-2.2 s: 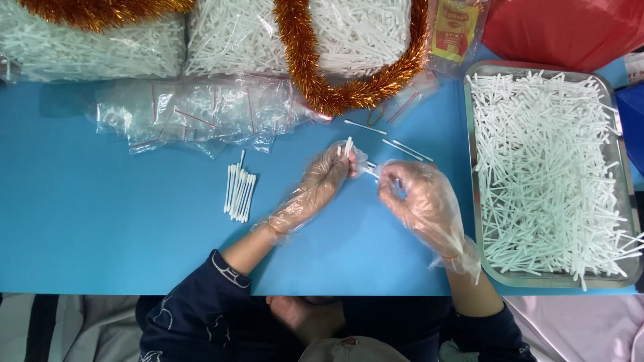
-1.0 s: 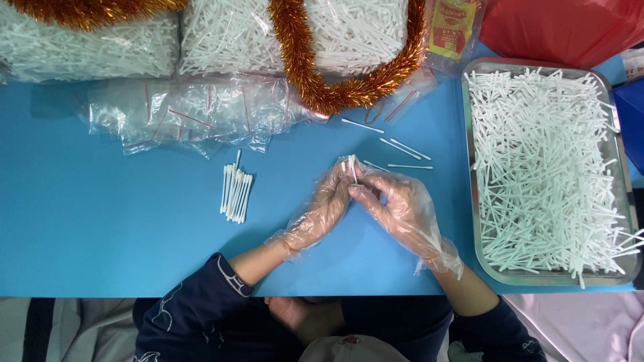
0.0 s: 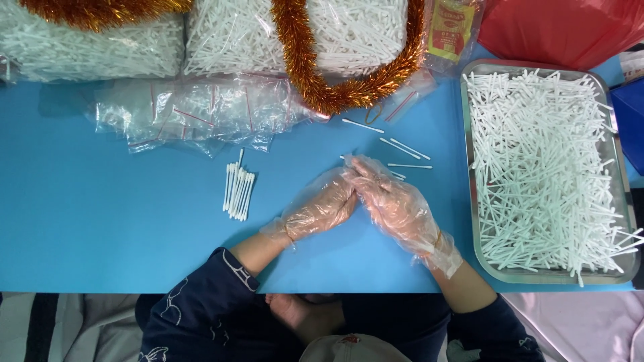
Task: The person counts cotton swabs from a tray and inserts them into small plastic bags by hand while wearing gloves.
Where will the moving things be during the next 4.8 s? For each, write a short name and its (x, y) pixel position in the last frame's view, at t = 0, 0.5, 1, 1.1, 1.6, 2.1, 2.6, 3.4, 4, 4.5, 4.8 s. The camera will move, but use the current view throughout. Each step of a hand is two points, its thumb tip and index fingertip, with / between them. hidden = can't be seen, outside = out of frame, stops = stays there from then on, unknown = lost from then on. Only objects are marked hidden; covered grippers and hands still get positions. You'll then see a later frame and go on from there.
small clear zip bag: hidden hidden hidden hidden hidden (232, 131) (221, 128) (243, 175) (238, 189) (240, 187) (252, 187)
left hand: (357, 194)/(367, 172) (357, 196)/(360, 200) (245, 233)/(228, 193) (235, 232)/(213, 190) (239, 211)/(221, 167) (255, 190)/(241, 160) (279, 160)/(253, 102) (280, 184)/(272, 150) (253, 184)/(255, 149) (238, 174)/(236, 183) (235, 162)/(231, 172)
right hand: (363, 185)/(344, 166) (360, 201)/(356, 198) (259, 196)/(257, 197) (248, 192)/(246, 191) (249, 152)/(246, 137) (272, 139)/(267, 123) (271, 152)/(261, 131) (255, 163)/(269, 147) (278, 156)/(277, 155) (279, 159)/(280, 150) (286, 161)/(291, 156)

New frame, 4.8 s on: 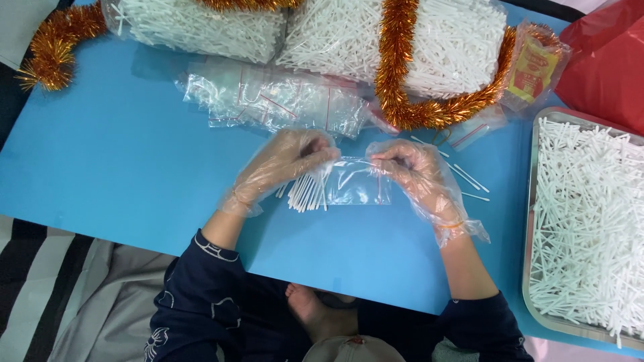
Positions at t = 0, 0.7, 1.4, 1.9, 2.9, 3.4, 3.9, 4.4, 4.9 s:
bundle of white cotton swabs: (308, 189) (322, 185) (325, 160) (336, 163) (353, 196) (347, 190) (345, 198) (362, 178) (380, 160)
small clear zip bag: (359, 182) (380, 159) (382, 164) (357, 194) (320, 192) (320, 192) (320, 192) (331, 187) (341, 183)
left hand: (338, 156)/(325, 165) (331, 208)/(301, 179) (327, 173)/(313, 166) (350, 178)/(338, 180) (384, 212)/(366, 205) (360, 207)/(349, 205) (345, 216)/(343, 210) (340, 208)/(343, 129) (352, 219)/(347, 157)
right hand: (373, 165)/(376, 161) (394, 146)/(404, 143) (398, 149)/(402, 145) (373, 185)/(364, 167) (341, 222)/(340, 171) (354, 187)/(341, 165) (337, 203)/(335, 173) (348, 189)/(334, 169) (385, 163)/(388, 163)

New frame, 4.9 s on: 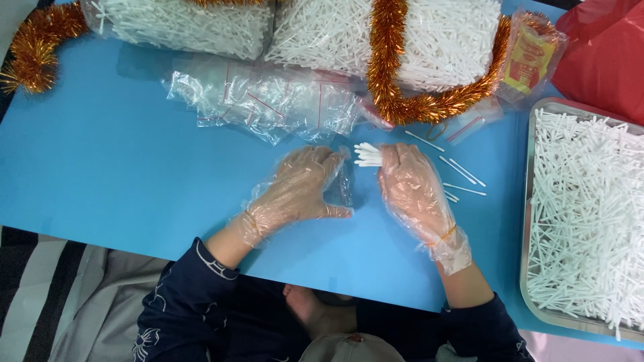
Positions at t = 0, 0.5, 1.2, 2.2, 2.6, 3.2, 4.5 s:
bundle of white cotton swabs: (374, 156) (383, 151) (371, 165) (362, 173) (357, 171) (356, 171) (347, 178)
small clear zip bag: (333, 184) (333, 182) (336, 168) (339, 180) (342, 180) (341, 178) (338, 184)
left hand: (348, 218)/(341, 154) (342, 215)/(327, 163) (339, 191)/(334, 143) (356, 198)/(347, 156) (348, 209)/(346, 164) (350, 204)/(344, 161) (356, 198)/(337, 160)
right hand: (381, 159)/(384, 159) (388, 154)/(390, 149) (381, 169)/(376, 164) (377, 180)/(365, 179) (383, 168)/(364, 155) (388, 168)/(360, 154) (371, 177)/(354, 165)

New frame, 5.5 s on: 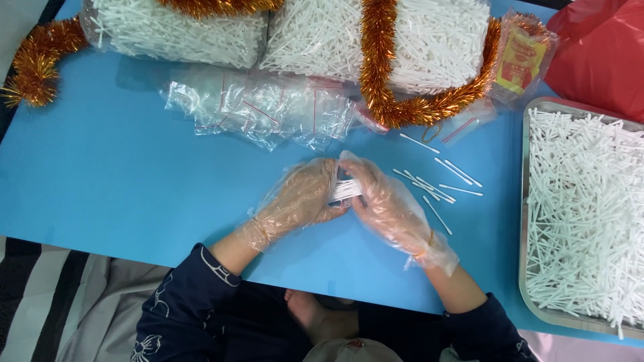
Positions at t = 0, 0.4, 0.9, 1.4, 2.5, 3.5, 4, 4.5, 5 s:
bundle of white cotton swabs: (345, 190) (348, 186) (342, 173) (339, 183) (349, 180) (346, 185) (345, 188) (355, 176) (358, 180)
small clear zip bag: (333, 191) (337, 190) (333, 182) (336, 188) (349, 178) (347, 181) (347, 184) (356, 173) (358, 176)
left hand: (354, 207)/(340, 167) (356, 200)/(340, 175) (353, 184)/(338, 162) (355, 199)/(345, 163) (350, 165)/(348, 161) (348, 159)/(347, 159) (350, 158)/(351, 158) (353, 185)/(353, 182) (349, 182)/(357, 181)
right hand: (354, 193)/(341, 166) (367, 172)/(359, 145) (362, 174)/(369, 156) (355, 180)/(348, 168) (360, 174)/(356, 159) (353, 185)/(351, 174) (354, 188)/(352, 181) (371, 172)/(372, 157) (369, 179)/(372, 170)

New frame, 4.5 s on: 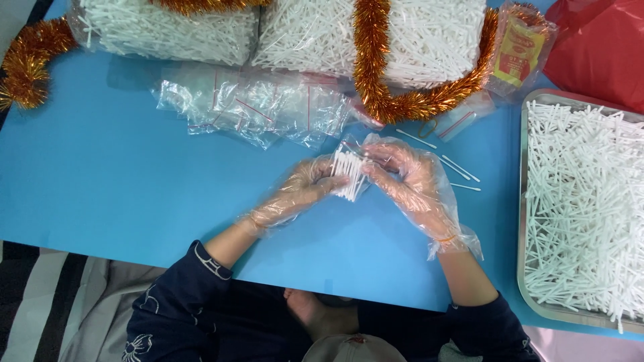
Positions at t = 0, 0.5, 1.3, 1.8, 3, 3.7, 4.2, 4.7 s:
bundle of white cotton swabs: (348, 175) (351, 178) (353, 193) (356, 191) (354, 195) (356, 194) (357, 194) (354, 186)
small clear zip bag: (349, 171) (351, 174) (354, 189) (357, 186) (355, 191) (356, 191) (357, 190) (355, 180)
left hand: (346, 183)/(346, 181) (342, 181)/(351, 180) (350, 195)/(342, 193) (348, 201)/(344, 193) (346, 191)/(334, 208) (348, 191)/(340, 183) (347, 186)/(335, 188) (356, 196)/(342, 198)
right hand: (363, 170)/(365, 155) (362, 177)/(364, 168) (356, 189)/(357, 178) (356, 181)/(360, 170) (356, 186)/(354, 176) (352, 191)/(353, 177) (351, 191)/(350, 182) (356, 186)/(357, 167)

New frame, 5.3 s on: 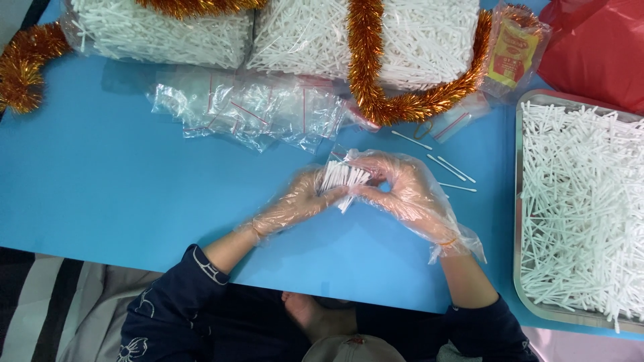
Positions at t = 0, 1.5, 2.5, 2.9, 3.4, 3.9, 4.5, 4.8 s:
left hand: (343, 194)/(341, 185) (339, 193)/(338, 186) (356, 200)/(346, 176) (346, 197)/(341, 186) (347, 195)/(343, 194) (339, 184)/(342, 193) (340, 189)/(342, 184) (350, 191)/(347, 187)
right hand: (351, 192)/(347, 169) (355, 170)/(363, 135) (339, 186)/(347, 154) (350, 181)/(357, 175) (353, 180)/(357, 161) (350, 191)/(350, 172) (350, 186)/(349, 169) (352, 187)/(352, 179)

